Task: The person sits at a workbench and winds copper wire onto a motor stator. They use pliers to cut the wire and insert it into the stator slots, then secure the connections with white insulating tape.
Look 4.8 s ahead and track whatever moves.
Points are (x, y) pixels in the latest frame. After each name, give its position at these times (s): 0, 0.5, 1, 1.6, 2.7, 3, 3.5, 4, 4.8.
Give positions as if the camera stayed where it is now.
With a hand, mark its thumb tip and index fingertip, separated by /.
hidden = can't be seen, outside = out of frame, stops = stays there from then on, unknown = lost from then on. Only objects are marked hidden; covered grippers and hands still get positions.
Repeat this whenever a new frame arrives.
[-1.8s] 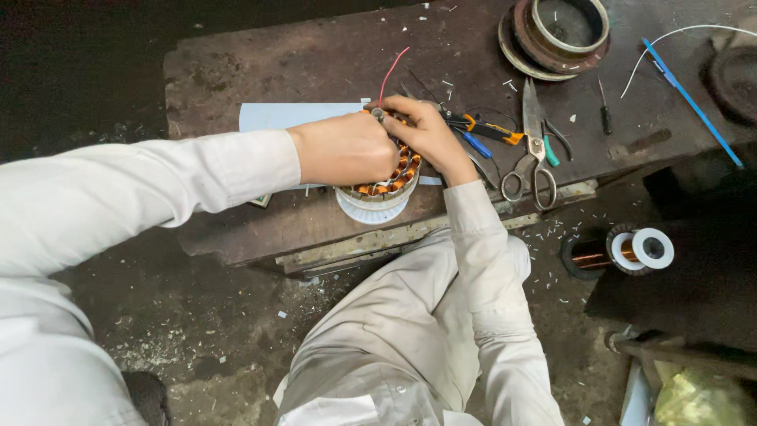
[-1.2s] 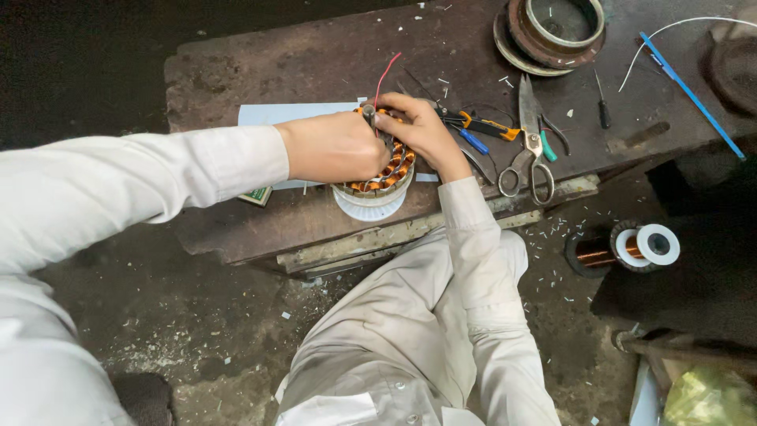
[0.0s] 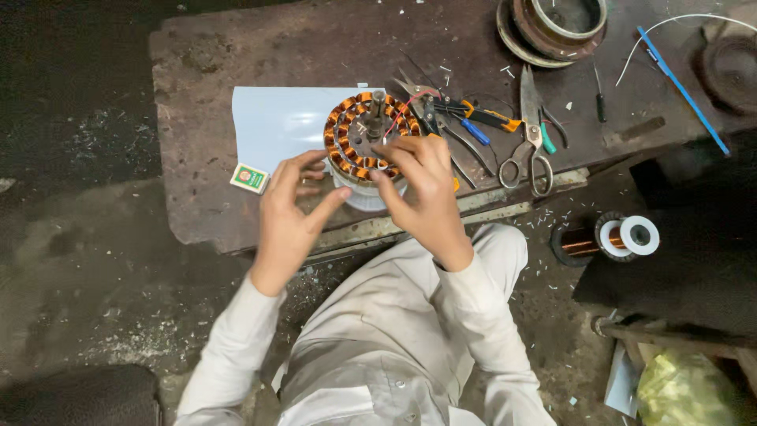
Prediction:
white insulating sleeve: (303, 175) (303, 175) (303, 175) (303, 175) (303, 175) (291, 191) (264, 227) (271, 225) (319, 229)
short black lead wire: hidden hidden hidden hidden (408, 289) (373, 255) (310, 241) (310, 244) (345, 244)
left hand: (346, 187)/(323, 151) (303, 237)/(309, 220) (204, 217)/(205, 213) (303, 291)/(305, 273) (295, 197)/(288, 187) (316, 173)/(309, 156) (264, 236)/(272, 225) (267, 234)/(274, 220) (326, 240)/(326, 224)
right hand: (382, 175)/(386, 154) (365, 175)/(362, 156) (479, 139)/(484, 131) (493, 158)/(506, 169) (411, 289)/(417, 279) (381, 272)/(391, 259) (321, 254)/(328, 253) (319, 256)/(324, 254) (358, 247)/(368, 216)

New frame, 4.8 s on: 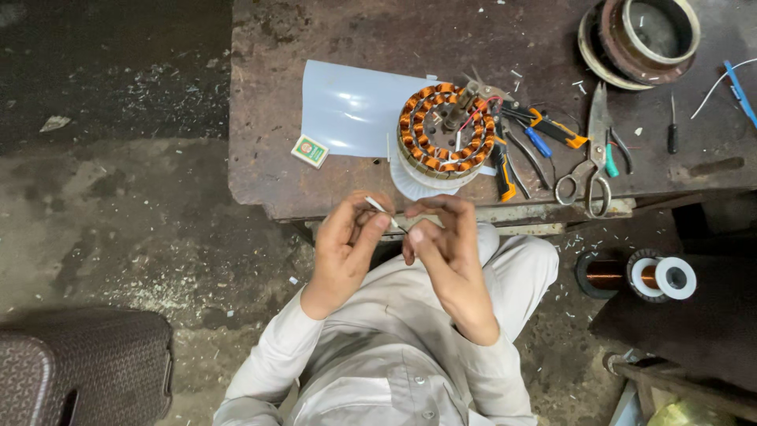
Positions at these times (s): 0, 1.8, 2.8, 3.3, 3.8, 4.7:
white insulating sleeve: (380, 211) hidden (435, 245) hidden hidden hidden
short black lead wire: (403, 230) hidden (431, 234) (436, 238) (424, 235) (435, 202)
left hand: (385, 223)/(388, 207) (504, 372)/(501, 370) (424, 223)/(429, 198) (431, 246)/(446, 217) (421, 241)/(432, 219) (421, 190)/(431, 167)
right hand: (417, 235)/(431, 206) (493, 364)/(493, 340) (438, 255)/(430, 248) (441, 255)/(436, 252) (434, 247)/(425, 250) (436, 210)/(435, 203)

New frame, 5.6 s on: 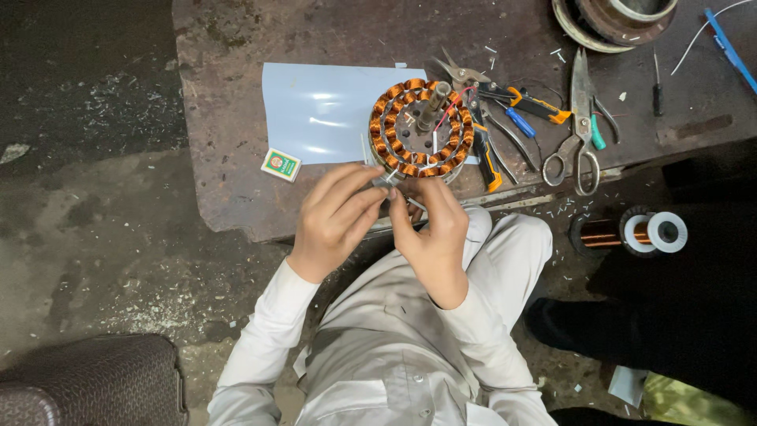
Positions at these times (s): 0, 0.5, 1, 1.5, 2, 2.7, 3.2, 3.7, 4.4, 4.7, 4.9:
left hand: (377, 201)/(378, 188) (381, 177)/(373, 174) (386, 200)/(384, 191) (380, 190)/(379, 180) (387, 209)/(384, 201) (376, 192)/(373, 182) (377, 186)/(373, 178) (377, 187)/(375, 179) (392, 216)/(387, 209) (381, 188)/(377, 179) (390, 216)/(387, 206)
right hand: (395, 193)/(403, 187) (393, 183)/(394, 168) (395, 181)/(396, 170) (397, 190)/(398, 181) stops

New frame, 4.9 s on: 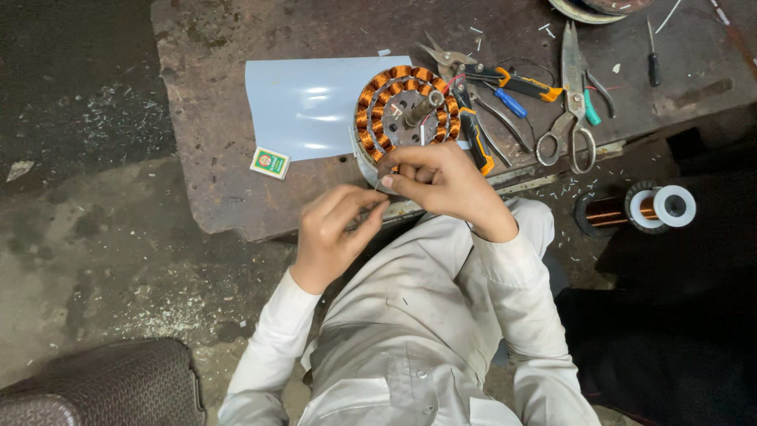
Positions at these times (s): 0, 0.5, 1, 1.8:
left hand: (379, 204)/(375, 195) (380, 202)/(375, 195) (369, 189)/(363, 182) (366, 180)/(361, 170)

